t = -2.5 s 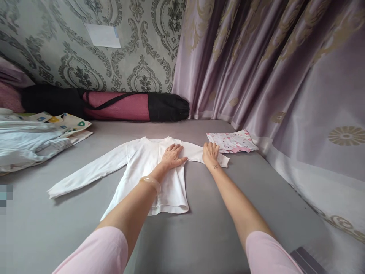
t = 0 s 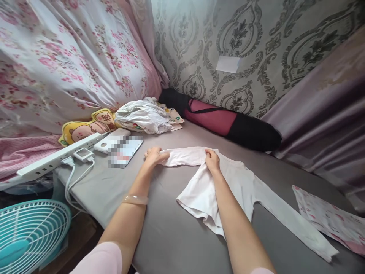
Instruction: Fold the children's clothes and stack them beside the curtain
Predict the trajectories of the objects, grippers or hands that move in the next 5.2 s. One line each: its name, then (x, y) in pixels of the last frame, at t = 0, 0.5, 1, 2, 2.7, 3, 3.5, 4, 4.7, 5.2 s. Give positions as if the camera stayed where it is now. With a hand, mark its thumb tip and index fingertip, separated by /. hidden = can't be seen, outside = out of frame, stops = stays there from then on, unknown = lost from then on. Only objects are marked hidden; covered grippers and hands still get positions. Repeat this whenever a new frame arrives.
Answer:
left hand: (168, 155)/(163, 157) (168, 143)/(163, 144) (165, 133)/(165, 131) (182, 152)/(179, 148) (183, 152)/(182, 150) (184, 151)/(180, 150) (184, 152)/(173, 143) (182, 151)/(174, 143) (182, 152)/(176, 147) (191, 208)/(188, 191)
right hand: (209, 154)/(204, 150) (206, 154)/(202, 151) (200, 154)/(201, 148) (198, 155)/(199, 149) (198, 147)/(196, 148) (188, 143)/(186, 144) (190, 142)/(188, 142) (191, 150)/(195, 145) (261, 222)/(257, 223) (253, 260)/(248, 238)

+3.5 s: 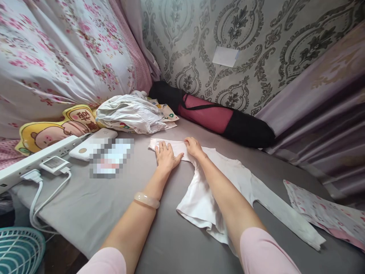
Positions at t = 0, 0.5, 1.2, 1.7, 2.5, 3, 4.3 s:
left hand: (181, 153)/(168, 143) (178, 152)/(169, 144) (179, 154)/(172, 148) (194, 219)/(188, 198) (193, 204)/(193, 194) (177, 202)/(179, 198) (262, 267)/(259, 270)
right hand: (187, 142)/(184, 141) (188, 151)/(191, 144) (264, 225)/(259, 225) (259, 266)/(252, 242) (257, 256)/(249, 238) (271, 269)/(255, 245) (263, 201)/(253, 197)

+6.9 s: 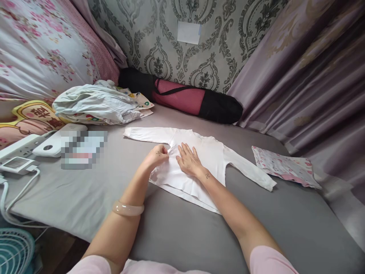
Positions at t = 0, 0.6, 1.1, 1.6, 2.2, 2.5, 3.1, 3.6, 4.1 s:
left hand: (166, 158)/(166, 155) (165, 148)/(165, 149) (168, 144)/(167, 145) (166, 139)/(166, 140) (179, 162)/(182, 160) (189, 175)/(192, 169) (169, 184)/(176, 171) (170, 176)/(172, 171) (193, 195)/(196, 179)
right hand: (177, 157)/(178, 147) (156, 199)/(154, 178) (177, 154)/(176, 147) (170, 155)/(173, 145) (153, 231)/(144, 230) (197, 175)/(193, 165) (198, 210)/(186, 194) (211, 194)/(203, 194) (204, 200)/(200, 182)

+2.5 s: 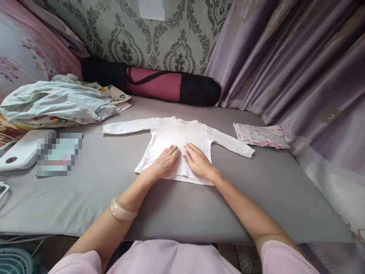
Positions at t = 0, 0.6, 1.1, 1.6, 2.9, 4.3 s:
left hand: (177, 159)/(180, 153) (158, 170)/(164, 158) (158, 162)/(160, 158) (183, 175)/(185, 161) (172, 192)/(183, 179) (205, 135)/(208, 132)
right hand: (184, 156)/(180, 149) (189, 186)/(177, 175) (197, 169)/(191, 172) (193, 176)/(188, 163) (261, 150)/(256, 149) (255, 109)/(252, 109)

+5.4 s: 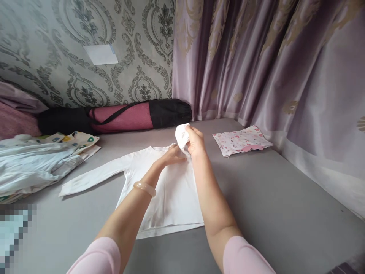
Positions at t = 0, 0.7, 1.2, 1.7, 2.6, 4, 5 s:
left hand: (185, 158)/(185, 147) (145, 153)/(146, 152) (146, 160)/(150, 154) (143, 164)/(148, 157) (153, 164)/(153, 158) (133, 163)/(135, 158) (77, 180)/(59, 188)
right hand: (184, 123)/(184, 126) (179, 125)/(172, 133) (179, 139)/(176, 143) (151, 164)/(153, 155) (171, 158)/(181, 149) (163, 152)/(169, 144) (142, 156)/(147, 148)

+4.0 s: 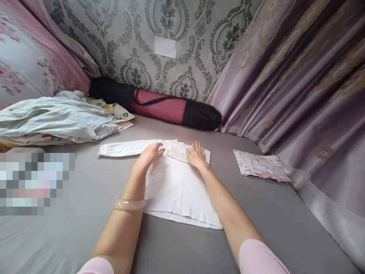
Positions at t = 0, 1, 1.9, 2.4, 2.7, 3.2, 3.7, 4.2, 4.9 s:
left hand: (164, 149)/(163, 146) (114, 146)/(98, 147) (118, 131)/(114, 127) (163, 123)/(158, 124) (173, 131)/(170, 133) (176, 144)/(177, 137) (162, 156)/(165, 143) (165, 154)/(168, 142) (175, 151)/(169, 145)
right hand: (189, 149)/(194, 144) (169, 146)/(173, 140) (163, 145)/(167, 140) (158, 148)/(157, 141) (179, 149)/(174, 144) (198, 145)/(189, 146) (197, 154)/(194, 147) (199, 153)/(197, 145) (180, 155)/(182, 147)

